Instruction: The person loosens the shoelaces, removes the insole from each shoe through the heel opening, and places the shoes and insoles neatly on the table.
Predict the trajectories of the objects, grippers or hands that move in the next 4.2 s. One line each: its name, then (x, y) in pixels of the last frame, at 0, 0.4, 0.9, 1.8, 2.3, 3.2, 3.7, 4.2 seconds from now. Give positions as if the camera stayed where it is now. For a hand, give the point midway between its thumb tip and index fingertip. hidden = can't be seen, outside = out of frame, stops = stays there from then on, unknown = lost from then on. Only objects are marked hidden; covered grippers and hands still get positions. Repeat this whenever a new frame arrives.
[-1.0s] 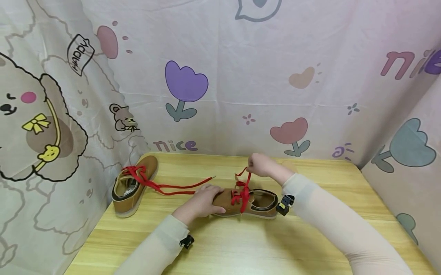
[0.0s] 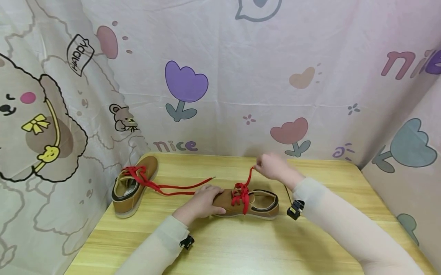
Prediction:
red shoelace: (245, 191) (243, 193) (242, 192) (250, 185) (248, 188) (248, 186) (252, 181) (252, 181)
right hand: (254, 169) (247, 189) (244, 201) (277, 141) (259, 164) (253, 171) (270, 141) (271, 138)

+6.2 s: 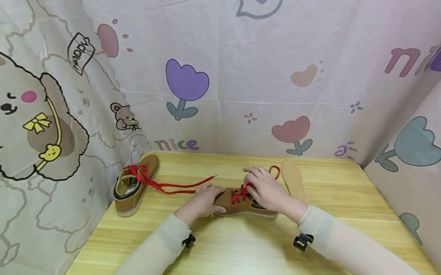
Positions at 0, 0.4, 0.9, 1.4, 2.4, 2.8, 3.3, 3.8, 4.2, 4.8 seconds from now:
red shoelace: (245, 190) (250, 183) (258, 179) (253, 187) (253, 186) (258, 183) (261, 183) (257, 185) stops
right hand: (242, 187) (251, 168) (276, 142) (273, 163) (261, 190) (269, 170) (283, 141) (271, 155) (267, 170) (263, 186)

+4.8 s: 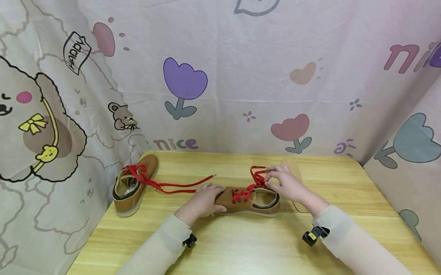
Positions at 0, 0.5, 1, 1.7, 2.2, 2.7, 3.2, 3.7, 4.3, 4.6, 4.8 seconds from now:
right hand: (262, 185) (263, 191) (265, 195) (263, 192) (264, 197) (263, 201) (259, 196) (256, 199) (252, 203) stops

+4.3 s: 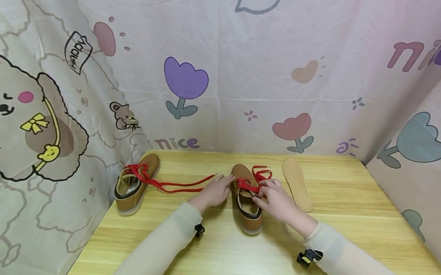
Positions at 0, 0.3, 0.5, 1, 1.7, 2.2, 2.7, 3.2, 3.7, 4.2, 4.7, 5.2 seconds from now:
red shoelace: (254, 185) (254, 185) (254, 185) (254, 185) (254, 185) (245, 182) (245, 182) stops
left hand: (229, 183) (228, 180) (227, 179) (233, 191) (223, 197) (231, 189) (227, 184) (220, 186) (221, 188) (228, 189) (226, 179) (231, 168)
right hand: (253, 202) (252, 202) (253, 199) (251, 197) (261, 195) (252, 192) (253, 186) (257, 185) (258, 187) (255, 191) (256, 193) (257, 199)

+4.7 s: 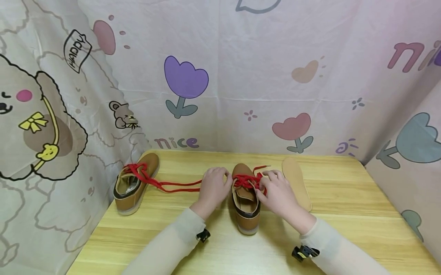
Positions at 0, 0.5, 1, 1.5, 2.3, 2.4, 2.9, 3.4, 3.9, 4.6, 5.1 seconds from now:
left hand: (226, 178) (231, 167) (233, 167) (233, 169) (233, 170) (233, 171) (225, 178) (229, 175) (226, 181) (219, 190) (219, 192)
right hand: (256, 193) (257, 199) (257, 203) (259, 203) (264, 205) (264, 206) (268, 199) (272, 198) (272, 200) (268, 190) (266, 189)

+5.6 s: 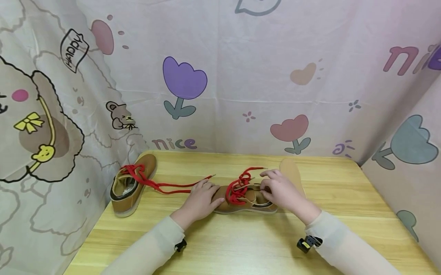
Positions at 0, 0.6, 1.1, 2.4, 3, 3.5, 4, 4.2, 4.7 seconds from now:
tan insole: hidden hidden hidden hidden hidden (260, 192) (260, 192) (266, 184) (272, 190)
right hand: (258, 194) (254, 193) (255, 195) (254, 194) (254, 193) (257, 184) (256, 186) (265, 178) (267, 184)

